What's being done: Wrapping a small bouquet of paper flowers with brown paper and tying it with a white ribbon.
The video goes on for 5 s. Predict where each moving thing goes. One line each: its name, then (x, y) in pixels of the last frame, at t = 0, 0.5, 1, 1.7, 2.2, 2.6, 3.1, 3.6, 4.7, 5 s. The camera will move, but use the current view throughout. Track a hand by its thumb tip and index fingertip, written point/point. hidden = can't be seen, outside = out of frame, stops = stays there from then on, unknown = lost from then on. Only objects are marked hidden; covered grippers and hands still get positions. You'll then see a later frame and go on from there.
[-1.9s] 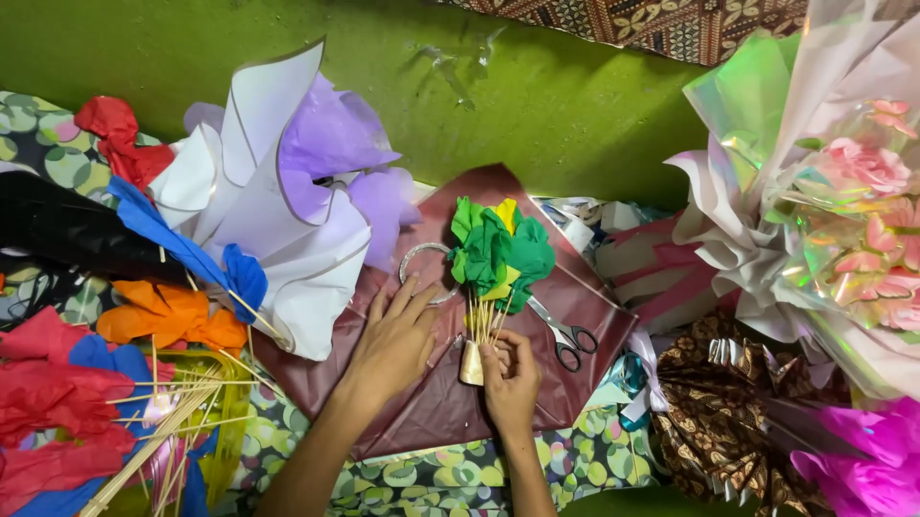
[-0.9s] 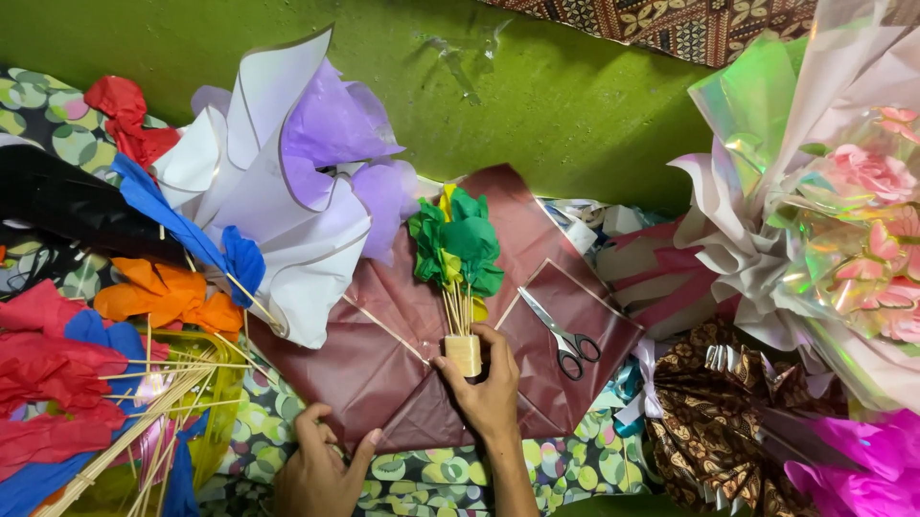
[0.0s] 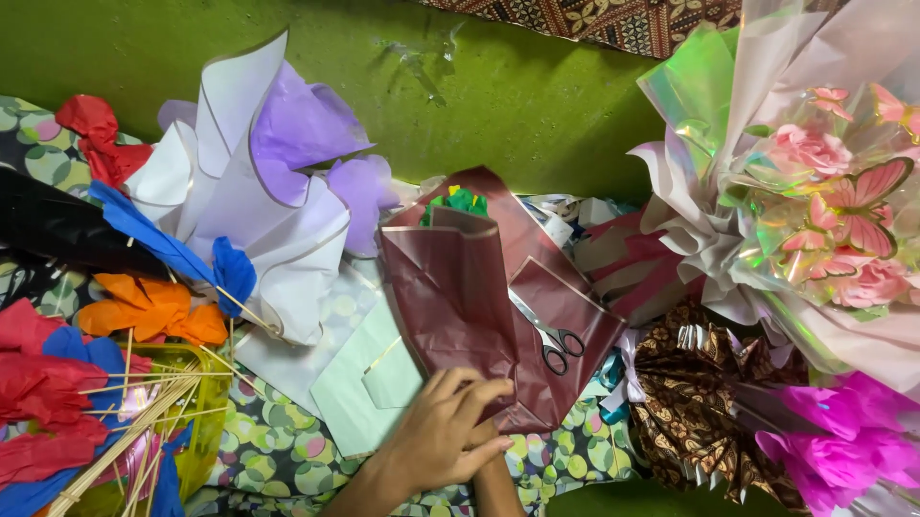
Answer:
green and yellow paper flower bouquet: (456, 210) (452, 195) (469, 203) (488, 211) (444, 191) (441, 196) (441, 194) (436, 194) (479, 193) (500, 176)
left hand: (511, 445)/(507, 388) (492, 442)/(498, 372) (483, 424)/(496, 363) (423, 343)/(390, 309) (462, 357)/(444, 305) (450, 327)/(398, 278) (444, 289)/(395, 245) (447, 279)/(393, 239) (423, 278)/(453, 281) (462, 317)/(431, 289)
right hand: (440, 349)/(463, 334) (447, 350)/(467, 327) (479, 367)/(499, 333) (481, 325)/(474, 309) (550, 325)/(489, 293) (476, 351)/(485, 291) (511, 331)/(542, 315) (463, 391)/(506, 367) (460, 329)/(468, 320) (493, 342)/(488, 332)

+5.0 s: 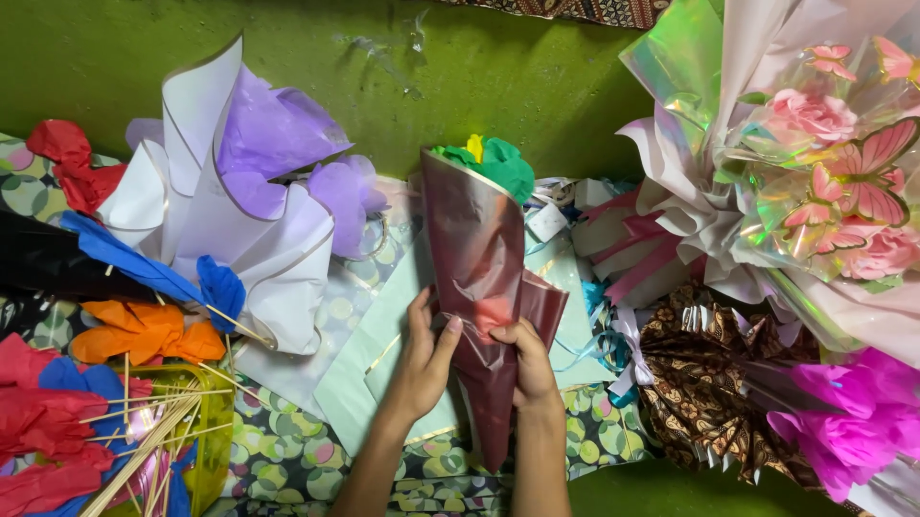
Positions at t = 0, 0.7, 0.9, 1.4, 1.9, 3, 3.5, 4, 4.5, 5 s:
green and yellow paper flower bouquet: (489, 165) (491, 172) (473, 147) (597, 93) (646, 140) (683, 123) (634, 115) (525, 105) (633, 122) (455, 129)
maroon-brown wrapping paper: (479, 287) (463, 295) (452, 280) (598, 207) (547, 264) (556, 248) (551, 262) (497, 244) (531, 244) (443, 260)
left hand: (459, 315)/(428, 287) (462, 344)/(425, 284) (475, 341)/(436, 266) (453, 317)/(516, 240) (435, 311)/(458, 252) (438, 270)/(426, 268) (492, 373)/(481, 285) (471, 316)/(465, 289) (464, 335)/(450, 255) (473, 321)/(438, 267)
right hand: (496, 334)/(491, 325) (491, 347)/(472, 339) (489, 325)/(508, 292) (510, 312)/(542, 246) (530, 327)/(540, 267) (560, 292)/(542, 235) (556, 270)/(556, 229) (564, 304)/(560, 245) (426, 325)/(460, 268) (422, 337)/(461, 262)

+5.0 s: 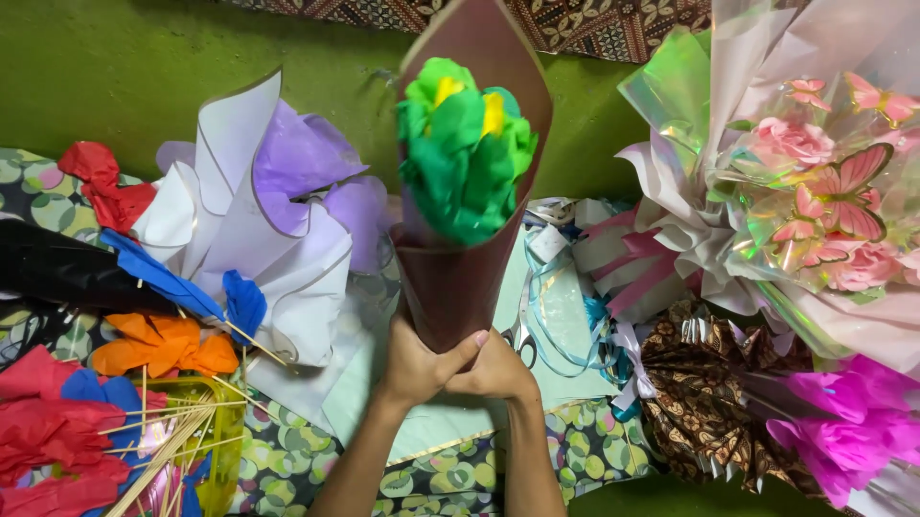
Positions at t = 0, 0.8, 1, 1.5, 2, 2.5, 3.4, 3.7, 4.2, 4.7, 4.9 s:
green and yellow paper flower bouquet: (464, 151) (394, 91) (365, 93) (484, 102) (446, 89) (474, 91) (612, 48) (599, 76) (581, 49) (443, 74) (390, 51)
maroon-brown wrapping paper: (453, 273) (425, 236) (421, 234) (468, 241) (456, 225) (461, 229) (522, 209) (506, 238) (507, 214) (451, 231) (430, 213)
left hand: (482, 331)/(448, 280) (465, 300)/(436, 255) (472, 310)/(476, 256) (493, 304)/(468, 250) (493, 295)/(460, 236) (491, 301)/(455, 234) (485, 321)/(481, 314) (456, 282)/(470, 291) (454, 268)/(451, 256) (503, 311)/(462, 271) (492, 300)/(471, 272)
right hand: (432, 347)/(469, 276) (413, 357)/(462, 290) (427, 357)/(468, 275) (429, 342)/(440, 286) (451, 330)/(471, 309) (450, 349)/(451, 328) (456, 328)/(465, 292) (454, 339)/(463, 309) (444, 335)/(453, 300) (435, 326)/(445, 286) (427, 331)/(437, 300)

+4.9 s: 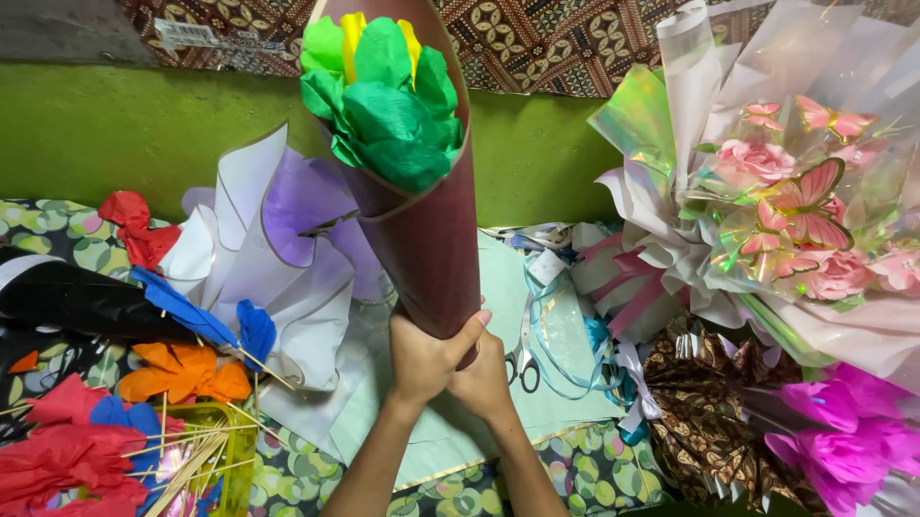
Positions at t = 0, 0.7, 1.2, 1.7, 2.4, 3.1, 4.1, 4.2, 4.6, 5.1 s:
green and yellow paper flower bouquet: (384, 101) (420, 146) (412, 150) (491, 141) (495, 98) (483, 90) (411, 116) (402, 122) (448, 138) (368, 93)
maroon-brown wrapping paper: (425, 241) (442, 273) (443, 277) (470, 267) (472, 248) (467, 245) (436, 256) (433, 257) (452, 267) (404, 236)
left hand: (484, 320)/(464, 295) (480, 339)/(482, 316) (480, 320)/(467, 286) (420, 291)/(426, 244) (440, 306)/(431, 328) (403, 280)/(428, 286) (484, 334)/(458, 299) (481, 332)/(459, 301) (486, 381)/(501, 305) (468, 350)/(457, 290)
right hand: (427, 353)/(436, 323) (424, 385)/(420, 337) (445, 360)/(449, 335) (428, 382)/(448, 335) (441, 390)/(461, 310) (429, 397)/(435, 342) (426, 374)/(429, 330) (431, 374)/(437, 337) (437, 390)/(434, 348) (460, 409)/(423, 350)

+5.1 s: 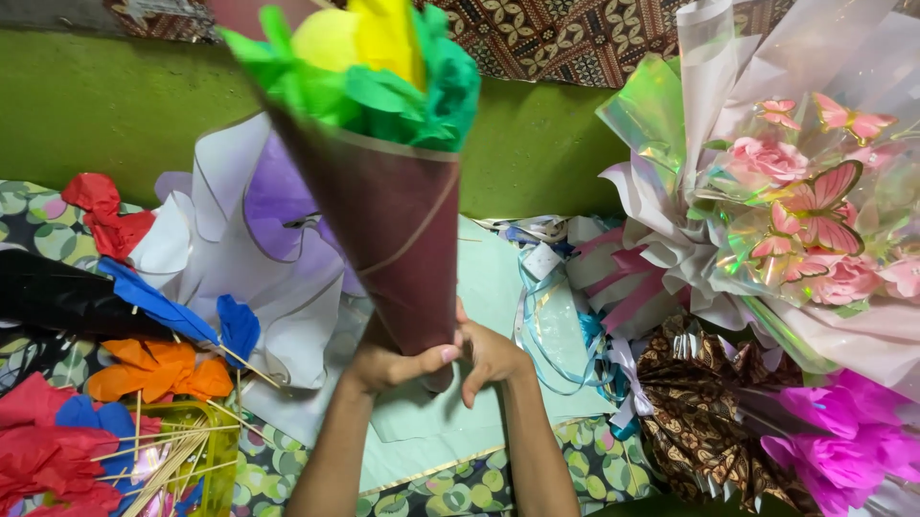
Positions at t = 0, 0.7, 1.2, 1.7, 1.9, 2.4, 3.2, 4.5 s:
green and yellow paper flower bouquet: (362, 75) (392, 20) (402, 17) (501, 24) (422, 7) (505, 31) (536, 14) (453, 10)
maroon-brown wrapping paper: (398, 230) (340, 166) (402, 174) (444, 166) (418, 157) (442, 170) (451, 152) (405, 163)
white tape roll: hidden (422, 282) (498, 274) (492, 266) (501, 279) (493, 275) (483, 285) (496, 284)
left hand: (464, 351)/(453, 288) (405, 286)/(392, 263) (454, 287)/(453, 257) (451, 288)/(444, 248) (464, 295)/(461, 267) (462, 304)/(452, 258) (453, 291)/(442, 251) (456, 305)/(447, 264)
right hand: (454, 411)/(417, 349) (404, 300)/(408, 289) (543, 276)/(531, 274) (482, 260)/(492, 276) (538, 261)/(535, 277) (522, 247)/(486, 261) (510, 264)/(507, 291) (538, 281)/(530, 286)

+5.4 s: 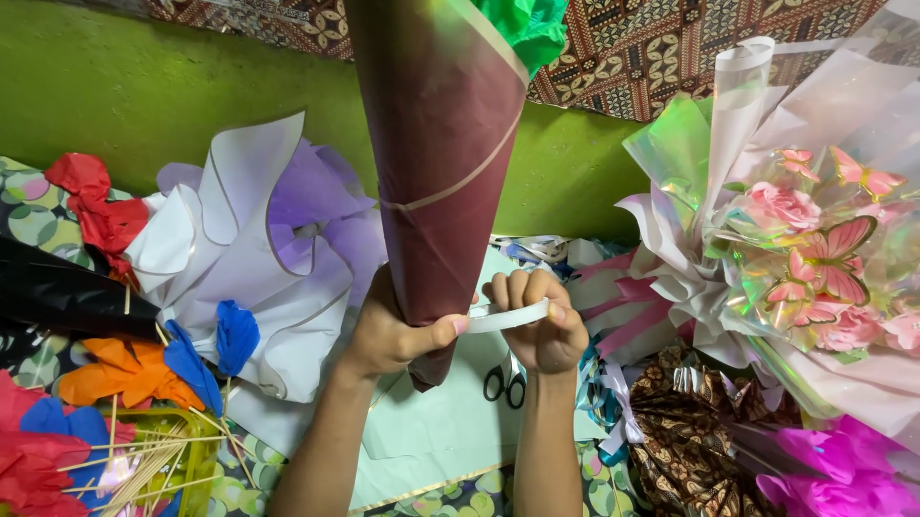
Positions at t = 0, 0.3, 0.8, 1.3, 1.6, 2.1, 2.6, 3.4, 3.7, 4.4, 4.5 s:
green and yellow paper flower bouquet: (525, 29) (659, 51) (466, 24) (533, 42) (527, 41) (494, 36) (479, 36) (515, 40) (521, 41) (339, 18) (339, 16)
maroon-brown wrapping paper: (438, 172) (509, 170) (402, 159) (441, 165) (424, 165) (398, 167) (400, 165) (427, 164) (432, 162) (325, 158) (325, 157)
white tape roll: (505, 316) (491, 319) (490, 302) (469, 303) (462, 303) (460, 299) (462, 300) (461, 317) (463, 312) (463, 284) (456, 285)
left hand: (465, 327)/(461, 286) (466, 319)/(449, 271) (452, 296)/(451, 264) (447, 295)/(427, 242) (441, 289)/(422, 238) (436, 281)/(412, 233) (439, 285)/(413, 238) (441, 294)/(427, 245) (437, 292)/(420, 246) (425, 264)/(417, 260) (423, 262)/(414, 261)
right hand: (547, 311)/(537, 323) (487, 328)/(485, 332) (518, 326)/(494, 327) (492, 316)/(483, 331) (488, 321)/(478, 332) (482, 323)/(469, 327) (484, 329)/(466, 326) (486, 319)/(482, 305) (494, 303)/(489, 308) (618, 395)/(603, 403) (612, 392)/(599, 399)

